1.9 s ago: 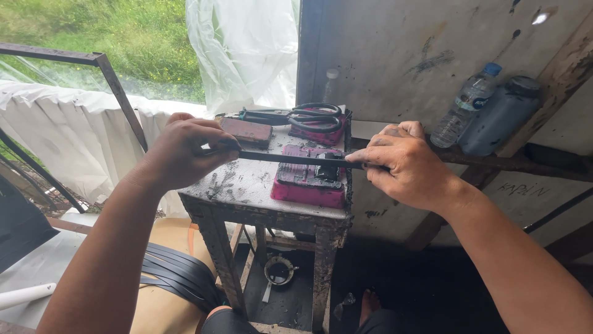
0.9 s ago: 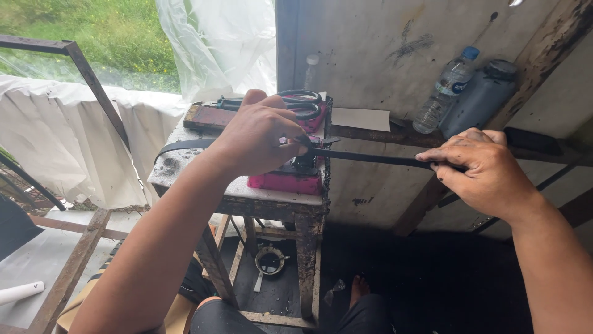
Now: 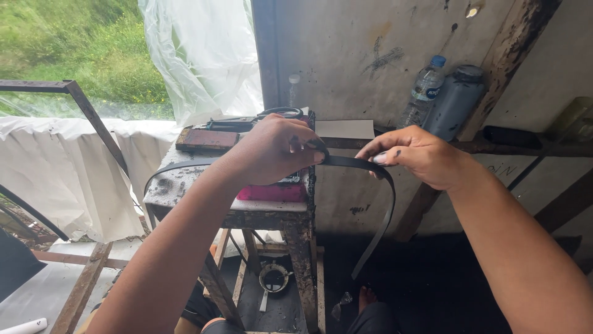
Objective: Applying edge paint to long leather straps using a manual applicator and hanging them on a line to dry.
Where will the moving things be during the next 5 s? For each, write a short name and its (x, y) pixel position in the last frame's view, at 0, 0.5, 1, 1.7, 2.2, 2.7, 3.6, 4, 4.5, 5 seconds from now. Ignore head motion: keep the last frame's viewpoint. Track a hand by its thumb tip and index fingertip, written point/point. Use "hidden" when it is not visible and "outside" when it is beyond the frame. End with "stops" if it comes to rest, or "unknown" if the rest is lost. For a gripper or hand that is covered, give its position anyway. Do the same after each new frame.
long black leather strap: (338, 161) (286, 154) (257, 162) (324, 164) (354, 164) (363, 163) (316, 158) (303, 162) (346, 162) (377, 167)
left hand: (321, 156)/(319, 154) (218, 156)/(222, 147) (193, 162)/(193, 157) (262, 161)/(259, 166) (293, 157)/(289, 160) (301, 152)/(294, 154) (224, 159)/(224, 151) (217, 162)/(218, 159) (266, 161)/(260, 167) (297, 155)/(285, 159)
right hand: (381, 163)/(360, 162) (353, 154)/(342, 151) (333, 159)/(318, 158) (404, 166)/(386, 161) (427, 173)/(413, 166) (425, 167)/(400, 180) (359, 159)/(350, 155) (349, 162)/(336, 158) (395, 166)/(379, 159) (416, 171)/(402, 166)

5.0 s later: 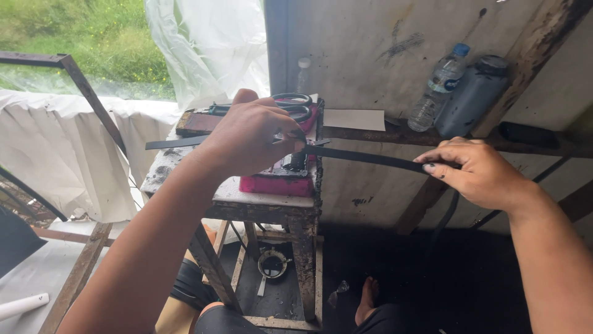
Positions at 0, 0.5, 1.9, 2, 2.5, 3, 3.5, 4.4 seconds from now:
long black leather strap: (389, 162) (394, 164) (328, 153) (327, 153) (368, 157) (396, 166) (398, 170) (366, 149)
left hand: (305, 146)/(291, 150) (316, 136)/(310, 134) (220, 145)/(224, 141) (220, 146)/(223, 144) (271, 149)/(267, 155) (303, 150)/(296, 150) (316, 125)/(297, 138) (306, 123)/(298, 136)
right hand: (429, 167)/(414, 161) (421, 170)/(408, 174) (353, 154)/(341, 149) (352, 155)/(341, 151) (399, 161)/(383, 155) (427, 169)/(411, 158) (420, 171)/(408, 173) (379, 149)/(360, 140)

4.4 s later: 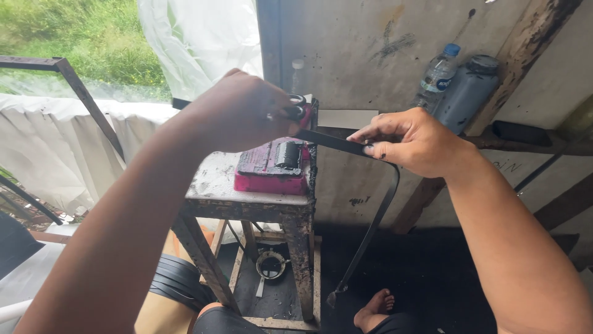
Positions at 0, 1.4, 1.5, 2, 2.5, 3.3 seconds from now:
long black leather strap: (357, 148) (361, 190) (367, 191) (397, 159) (420, 161) (470, 148)
left hand: (297, 123)/(290, 137) (204, 149)/(199, 162) (215, 151)/(209, 160) (269, 151)/(265, 158) (275, 153)/(270, 155) (318, 149)/(314, 138)
right hand: (370, 149)/(352, 139) (356, 155)/(338, 149) (366, 156)/(347, 149) (426, 162)/(409, 152) (447, 163)/(434, 154) (502, 148)/(489, 141)

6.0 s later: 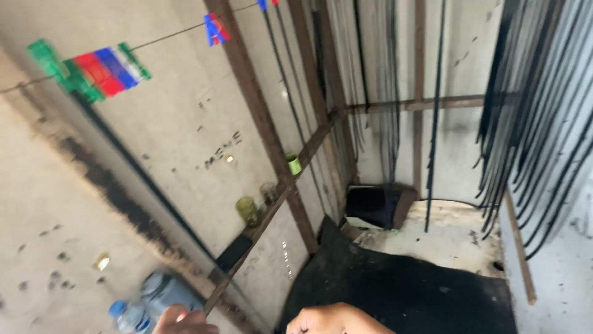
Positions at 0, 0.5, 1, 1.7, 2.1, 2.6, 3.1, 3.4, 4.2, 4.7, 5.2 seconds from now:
long black leather strap: hidden (337, 262) (370, 232) (378, 130) (381, 94) (385, 67) (382, 57) (383, 50) (385, 50) (380, 51) (365, 55)
right hand: outside (338, 263)/(334, 269) (360, 213)/(354, 206) (386, 88)/(384, 83) (390, 47)/(387, 39) (382, 17)/(382, 10) (381, 1)/outside outside outside outside (373, 26)/(363, 24)

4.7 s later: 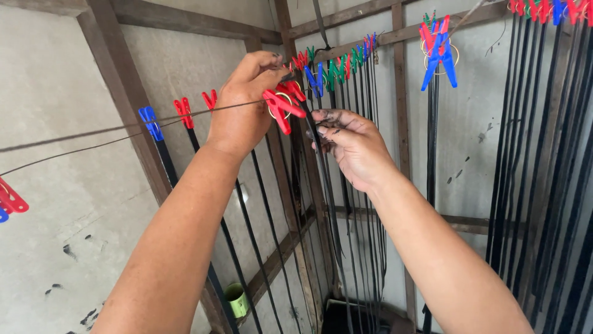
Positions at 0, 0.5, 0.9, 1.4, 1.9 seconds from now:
long black leather strap: (333, 218) (310, 219) (312, 221) (317, 219) (320, 222)
left hand: (275, 90)/(290, 73) (276, 75)/(282, 88) (286, 75)/(286, 81) (287, 83)/(279, 85) (278, 77)/(284, 85)
right hand: (322, 130)/(317, 117) (323, 178)/(309, 173) (327, 221)/(306, 216) (338, 244)/(317, 243) (344, 257)/(321, 259)

